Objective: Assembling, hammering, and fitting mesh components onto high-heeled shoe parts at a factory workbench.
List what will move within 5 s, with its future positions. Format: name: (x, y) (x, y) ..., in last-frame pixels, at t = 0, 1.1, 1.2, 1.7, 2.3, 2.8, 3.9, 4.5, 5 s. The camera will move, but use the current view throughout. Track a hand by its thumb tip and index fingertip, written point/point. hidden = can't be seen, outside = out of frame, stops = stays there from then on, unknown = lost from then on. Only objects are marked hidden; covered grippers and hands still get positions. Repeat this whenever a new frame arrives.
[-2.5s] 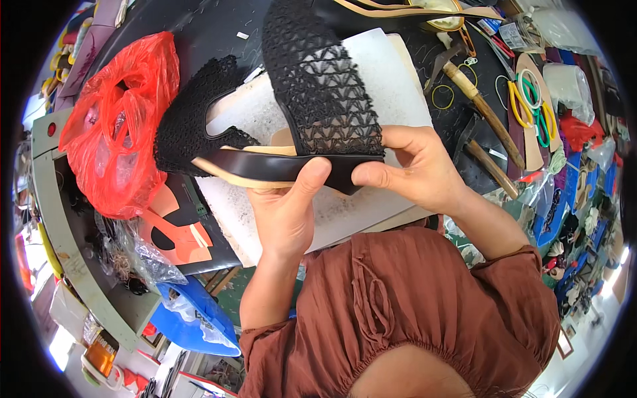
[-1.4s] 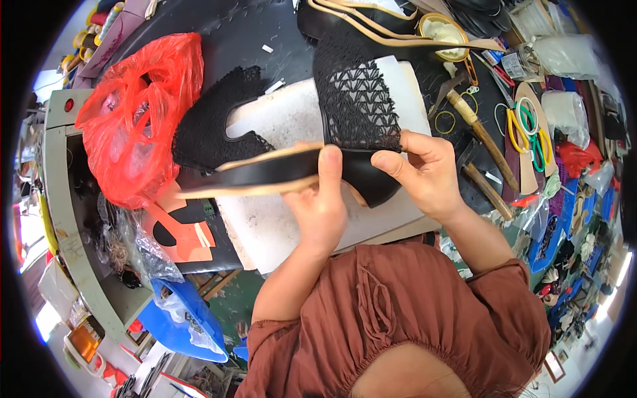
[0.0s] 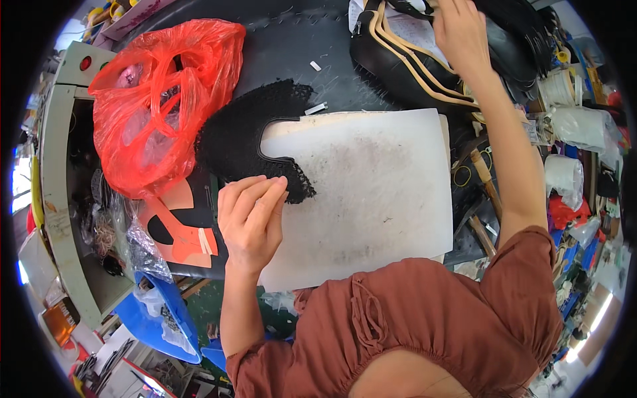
black leather heel piece with tan lining and buckle: (418, 55) (382, 182) (385, 199) (383, 209) (395, 217) (414, 236) (343, 226) (340, 243) (379, 243)
black mesh vamp piece: (237, 134) (237, 134) (237, 134) (237, 134) (237, 134) (237, 134) (237, 134) (238, 130) (297, 165)
left hand: (282, 193)/(284, 182) (401, 235)/(426, 233) (394, 246)/(412, 245) (409, 253)/(412, 256) (424, 253)/(418, 262) (423, 271)/(423, 276) (261, 220)/(269, 219) (278, 237)/(265, 211) (313, 244)/(316, 216)
right hand: (430, 22)/outside (437, 232)/(438, 237) (419, 231)/(424, 236) (456, 226)/(457, 214) (451, 252)/(457, 248) (466, 280)/(480, 215) (308, 204)/(297, 196) (313, 229)/(301, 214) (368, 233)/(361, 216)

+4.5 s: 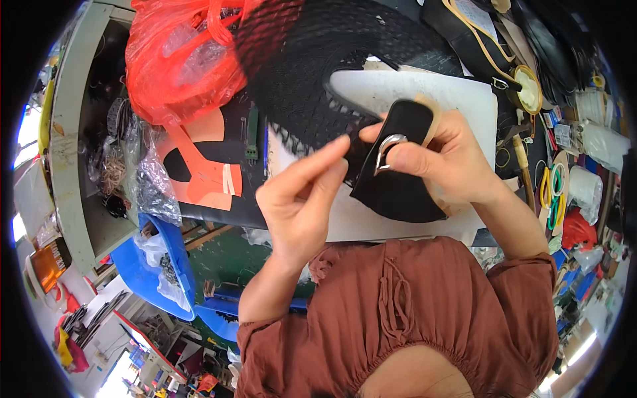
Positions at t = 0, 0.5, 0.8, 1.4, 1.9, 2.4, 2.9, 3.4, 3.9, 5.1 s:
black leather heel piece with tan lining and buckle: (396, 189) (432, 201) (430, 203) (429, 201) (429, 212) (427, 199) (431, 206) (431, 205) (425, 219) (414, 234)
black mesh vamp piece: (304, 55) (364, 100) (367, 116) (374, 102) (379, 78) (372, 68) (402, 70) (405, 52) (408, 63) (421, 93)
left hand: (337, 165)/(330, 133) (382, 175)/(394, 142) (390, 181)/(404, 145) (395, 193)/(387, 129) (389, 203)/(383, 141) (404, 181)/(390, 132) (409, 174)/(409, 164) (413, 160)/(412, 154) (419, 172)/(423, 159) (421, 198)/(424, 169)
right hand: (395, 152)/(378, 138) (449, 168)/(440, 152) (447, 166)/(438, 152) (434, 171)/(440, 144) (446, 173)/(451, 152) (447, 151)/(450, 139) (447, 162)/(444, 165) (462, 137)/(450, 152) (450, 175)/(442, 159) (444, 172)/(429, 189)

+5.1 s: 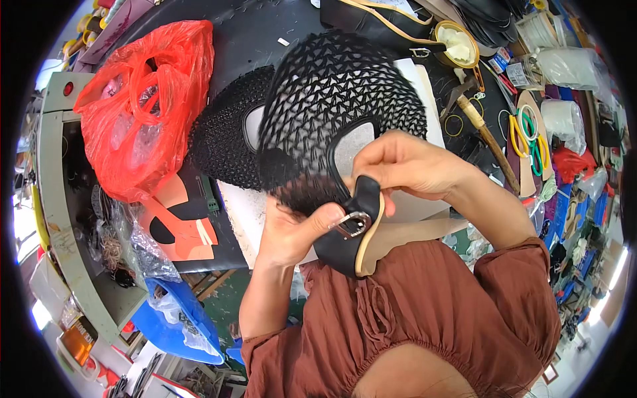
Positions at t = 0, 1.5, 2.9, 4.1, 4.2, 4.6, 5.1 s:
black leather heel piece with tan lining and buckle: (346, 247) (358, 245) (329, 231) (325, 233) (326, 237) (325, 225) (345, 211)
black mesh vamp piece: (323, 104) (341, 215) (283, 102) (286, 94) (284, 95) (249, 81) (293, 91)
left hand: (341, 212)/(339, 181) (313, 193)/(324, 170) (308, 139)/(312, 149) (313, 188)/(315, 185) (313, 189)/(315, 186) (313, 176)/(308, 170) (321, 175)/(317, 160)
right hand: (358, 178)/(355, 198) (343, 170)/(344, 170) (357, 196)/(351, 192) (340, 167)/(353, 171) (340, 169)/(350, 161) (330, 169)/(335, 162) (342, 138)/(338, 137)

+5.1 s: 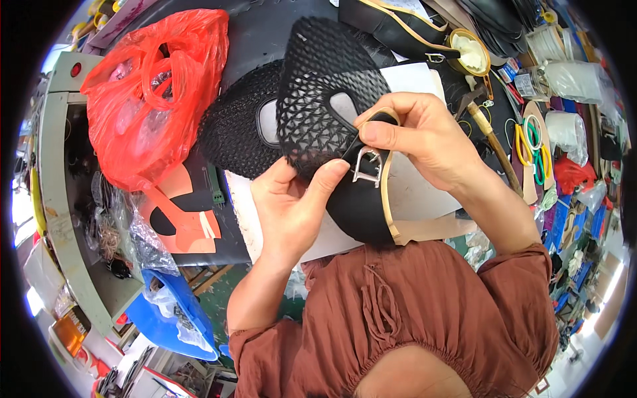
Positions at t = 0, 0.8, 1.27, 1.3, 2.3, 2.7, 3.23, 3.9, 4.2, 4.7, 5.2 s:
black leather heel piece with tan lining and buckle: (363, 207) (389, 93) (428, 151) (415, 139) (407, 148) (424, 116) (442, 131) (444, 129) (440, 151) (441, 128) (462, 93)
black mesh vamp piece: (318, 85) (308, 68) (343, 93) (340, 78) (323, 185) (339, 78) (350, 96) (363, 69) (354, 68) (351, 53) (361, 48)
left hand: (341, 169)/(337, 155) (320, 76)/(340, 75) (360, 180)/(356, 193) (351, 177)/(346, 190) (416, 138)/(414, 126) (404, 135)/(424, 122) (406, 185)/(414, 184) (397, 191)/(409, 198) (380, 187)/(393, 186) (287, 99)/(288, 59) (312, 66)/(341, 53)
right hand: (365, 134)/(360, 133) (447, 202)/(381, 194) (433, 173)/(432, 116) (422, 172)/(430, 116) (423, 165)/(434, 166) (430, 145)/(443, 141) (445, 186)/(443, 167) (434, 186)/(438, 177) (504, 161)/(504, 147) (481, 121)/(469, 97) (507, 96)/(492, 87)

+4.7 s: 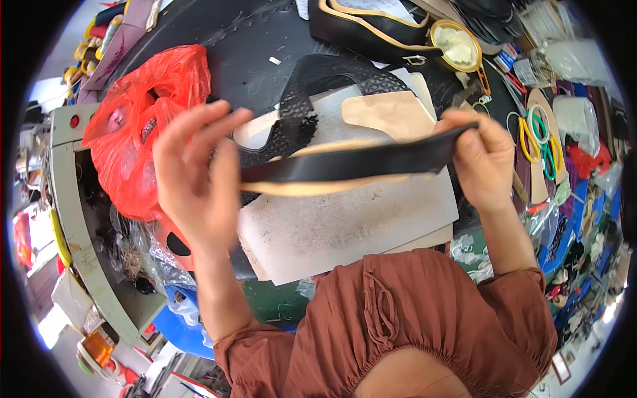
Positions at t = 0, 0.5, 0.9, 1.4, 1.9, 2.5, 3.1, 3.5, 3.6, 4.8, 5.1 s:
black leather heel piece with tan lining and buckle: (413, 149) (444, 98) (439, 122) (385, 199) (395, 243) (376, 220) (393, 222) (387, 212) (385, 216) (328, 211) (344, 215)
black mesh vamp piece: (304, 85) (323, 64) (306, 58) (361, 148) (333, 141) (294, 158) (301, 157) (299, 145) (301, 142) (357, 128) (343, 138)
left hand: (246, 149)/(235, 115) (285, 93)/(310, 75) (282, 54)/(291, 41) (365, 107)/(345, 95) (348, 182)/(355, 138) (333, 189)/(310, 150) (311, 207)/(331, 148) (352, 227)/(330, 141) (350, 227)/(336, 145) (342, 218)/(336, 202) (332, 207)/(333, 186)
right hand: (459, 136)/(444, 107) (498, 94)/(479, 85) (483, 101)/(466, 95) (393, 178)/(383, 162) (404, 213)/(387, 200) (389, 192)/(375, 148) (409, 180)/(398, 170) (396, 183)/(404, 171) (393, 193)/(401, 181) (368, 226)/(369, 200) (374, 219)/(371, 204)

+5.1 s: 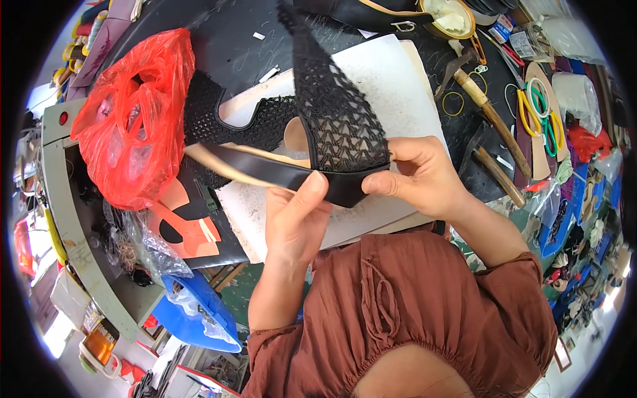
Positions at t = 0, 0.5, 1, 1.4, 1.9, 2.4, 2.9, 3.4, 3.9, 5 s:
black leather heel piece with tan lining and buckle: (333, 186) (320, 173) (342, 162) (346, 150) (387, 30) hidden hidden outside hidden hidden
black mesh vamp piece: (328, 99) (365, 66) (358, 57) (323, 18) (224, 102) hidden hidden outside hidden hidden
black leather heel piece with tan lining and buckle: (358, 12) (358, 12) (358, 12) (358, 12) (358, 12) (358, 12) outside (300, 67) (327, 146) (371, 133)
left hand: (318, 173)/(319, 151) (340, 165)/(333, 149) (311, 137)/(325, 132) (325, 141)/(317, 118) (158, 132)/(183, 95) (205, 123)/(210, 108) (215, 163)/(211, 150) (225, 60)/(241, 47) (332, 160)/(266, 82) (401, 192)/(419, 186)
right hand: (365, 187)/(362, 172) (365, 168)/(358, 155) (370, 155)/(365, 150) (379, 144)/(374, 130) (402, 125)/(383, 105) unknown

